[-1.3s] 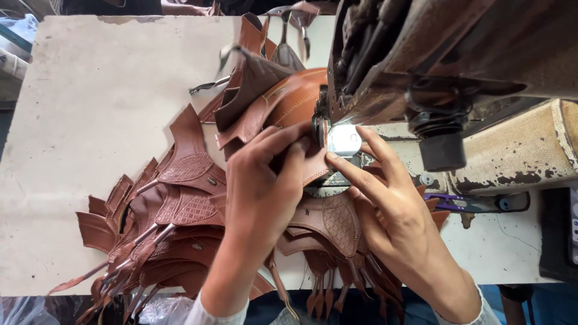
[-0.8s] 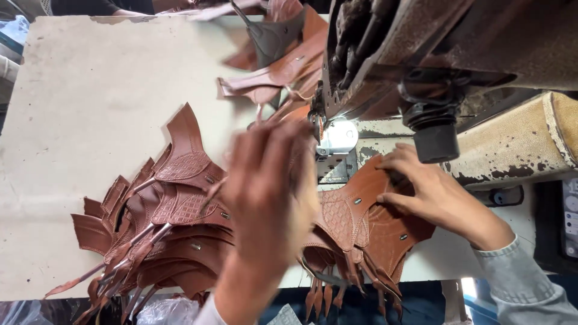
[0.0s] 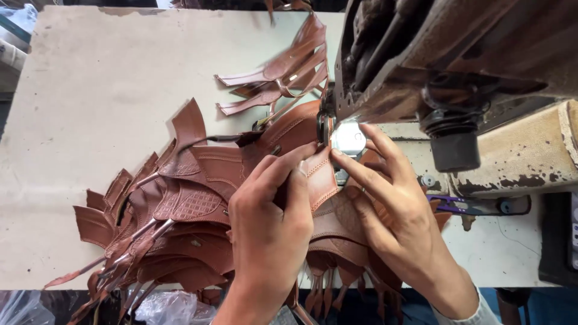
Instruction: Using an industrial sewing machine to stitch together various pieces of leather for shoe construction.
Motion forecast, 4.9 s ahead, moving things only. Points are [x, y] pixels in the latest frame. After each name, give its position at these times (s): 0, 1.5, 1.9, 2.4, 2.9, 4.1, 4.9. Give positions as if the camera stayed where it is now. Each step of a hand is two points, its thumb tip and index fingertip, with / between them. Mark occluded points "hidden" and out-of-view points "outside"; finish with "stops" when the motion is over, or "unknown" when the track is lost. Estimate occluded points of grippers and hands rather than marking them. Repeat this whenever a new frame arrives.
brown leather sandal upper: [303, 179] [284, 133] hidden hidden hidden hidden hidden
brown leather sandal upper: [339, 230] [306, 181] [305, 161] [297, 122] [297, 122] hidden hidden
brown leather sandal upper: hidden [334, 241] [334, 241] [342, 234] [322, 194] [293, 145] [293, 145]
brown leather sandal upper: hidden hidden hidden hidden hidden [388, 247] [305, 184]
left hand: [299, 168]/[308, 143] [301, 167]/[314, 149] [297, 139]/[309, 118] [310, 143]/[306, 121] [312, 183]/[319, 155] [356, 210]/[364, 183] [298, 170]/[309, 147]
right hand: [358, 196]/[339, 153] [364, 192]/[339, 155] [363, 191]/[337, 148] [377, 237]/[391, 199] [363, 187]/[354, 156] [418, 254]/[442, 237] [359, 198]/[336, 160]

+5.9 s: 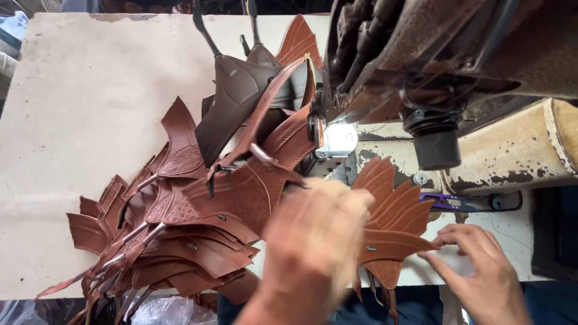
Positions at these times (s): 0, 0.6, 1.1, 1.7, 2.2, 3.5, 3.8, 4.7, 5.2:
brown leather sandal upper: [375, 246] [362, 225] [324, 202] [303, 160] [268, 137] hidden hidden hidden hidden
brown leather sandal upper: hidden hidden hidden hidden [388, 248] [305, 158] [301, 135] [282, 168] [282, 168]
brown leather sandal upper: hidden hidden hidden hidden hidden [364, 235] [364, 235] [389, 229] [308, 191]
left hand: [365, 212]/[361, 188] [352, 240]/[343, 202] [315, 190]/[319, 177] [295, 137]/[301, 124] [330, 163]/[324, 147] [299, 123]/[303, 118] [296, 112]/[298, 108] [373, 247]/[363, 203] [301, 179]/[311, 158]
right hand: [427, 264]/[439, 245] [383, 224]/[396, 194] [364, 191]/[353, 162] [359, 200]/[330, 159] [416, 242]/[432, 211] [364, 197]/[331, 154] [386, 211]/[408, 163] [414, 229]/[404, 213] [362, 196]/[334, 159]

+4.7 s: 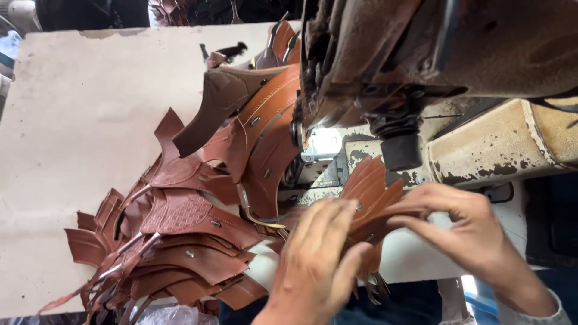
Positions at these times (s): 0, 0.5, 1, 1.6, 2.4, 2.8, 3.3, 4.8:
brown leather sandal upper: [370, 226] [287, 193] [288, 166] [259, 187] [259, 187] [259, 187] [259, 187] hidden
brown leather sandal upper: hidden [330, 232] [330, 232] [366, 233] [389, 254] [297, 200] [284, 174] [254, 153]
left hand: [359, 244]/[347, 201] [283, 181]/[291, 161] [279, 146]/[286, 129] [358, 238]/[350, 208] [386, 263]/[373, 220] [286, 195]/[290, 166] [274, 160]/[282, 136] [276, 174]/[282, 151]
right hand: [400, 224]/[391, 208] [345, 195]/[315, 160] [347, 196]/[317, 163] [382, 220]/[388, 203] [401, 242]/[405, 229] [340, 195]/[326, 159] [339, 197]/[313, 159] [341, 200]/[313, 160]

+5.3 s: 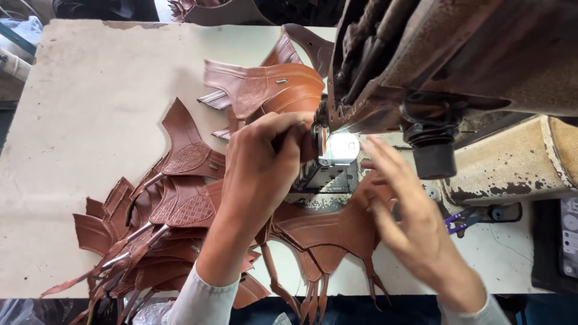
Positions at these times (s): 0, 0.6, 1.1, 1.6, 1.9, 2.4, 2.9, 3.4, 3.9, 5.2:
brown leather sandal upper: [298, 144] [277, 192] [277, 192] hidden hidden hidden hidden hidden hidden hidden
brown leather sandal upper: [330, 233] [378, 239] [311, 192] [302, 169] [300, 143] [266, 190] [266, 190] hidden hidden hidden
brown leather sandal upper: hidden hidden [322, 237] [322, 237] [322, 237] [375, 230] [306, 191] [299, 150] [276, 182] hidden
brown leather sandal upper: hidden hidden hidden hidden hidden hidden [343, 234] [343, 234] [362, 220] [304, 168]
left hand: [294, 131]/[308, 120] [368, 244]/[360, 201] [291, 185]/[301, 165] [286, 150]/[300, 136] [290, 126]/[308, 115] [355, 235]/[362, 203] [292, 178]/[304, 157] [295, 132]/[309, 126] [349, 223]/[353, 197] [291, 141]/[301, 132]
right hand: [371, 202]/[361, 151] [386, 223]/[390, 207] [352, 204]/[332, 167] [354, 201]/[331, 161] [368, 221]/[380, 171] [391, 220]/[376, 210] [351, 206]/[328, 168] [363, 204]/[366, 147] [378, 213]/[374, 180] [348, 208]/[330, 164]

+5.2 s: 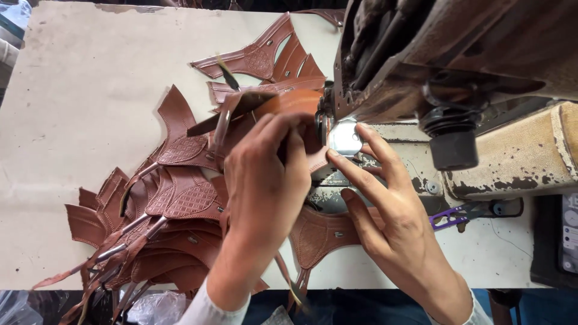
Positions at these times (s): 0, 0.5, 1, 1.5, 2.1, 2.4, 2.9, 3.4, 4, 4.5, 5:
stack of brown leather uppers: [157, 219] [157, 219] [157, 219] [157, 219] [157, 219] [157, 219] [157, 219] [157, 219] [157, 219] [186, 228] [232, 268]
brown leather sandal upper: [307, 158] [290, 145] [290, 145] [290, 145] hidden hidden hidden hidden hidden hidden hidden
brown leather sandal upper: [314, 237] [347, 228] [376, 245] [313, 180] [303, 134] [286, 171] [286, 171] hidden hidden hidden hidden
brown leather sandal upper: hidden hidden hidden [323, 235] [323, 235] [365, 239] [313, 184] [310, 149] [287, 162] stops
left hand: [294, 129]/[305, 120] [328, 184]/[332, 169] [373, 250]/[370, 210] [303, 161]/[307, 148] [305, 111]/[306, 108] [350, 223]/[356, 209] [302, 168]/[312, 153] [300, 120]/[308, 110] [93, 187]/[79, 182] [149, 275]/[121, 260] [229, 319]/[195, 300]
right hand: [352, 200]/[335, 154] [373, 249]/[382, 227] [391, 239]/[370, 227] [354, 198]/[334, 160] [367, 217]/[380, 171] [386, 239]/[390, 235] [348, 195]/[335, 158] [352, 194]/[331, 151] [231, 217]/[229, 176] [192, 179]/[203, 156] [225, 288]/[236, 248]

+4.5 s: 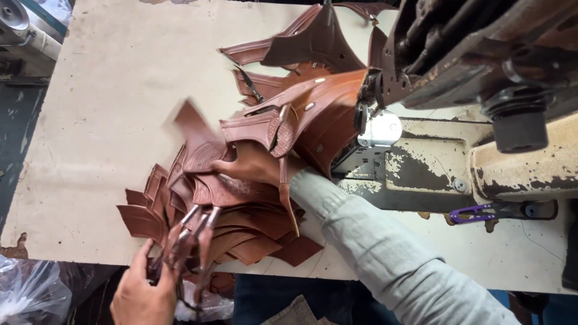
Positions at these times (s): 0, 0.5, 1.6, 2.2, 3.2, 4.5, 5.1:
stack of brown leather uppers: [212, 212] [255, 253] [401, 241] stops
brown leather sandal upper: hidden hidden [341, 211] [359, 167] [347, 124] stops
brown leather sandal upper: hidden hidden [385, 258] [385, 258] [386, 257] [369, 187] [354, 150]
left hand: [174, 256]/[148, 240] [245, 304]/[213, 284] [347, 220]/[349, 189] [345, 156]/[357, 134] [368, 149]/[381, 131] [362, 177]/[365, 156] [339, 123]/[348, 114]
right hand: [217, 166]/[227, 146] [251, 270]/[262, 233] [444, 239]/[435, 239] [394, 186]/[378, 140] [415, 252]/[432, 212] [412, 178]/[402, 160] [405, 193]/[379, 144]

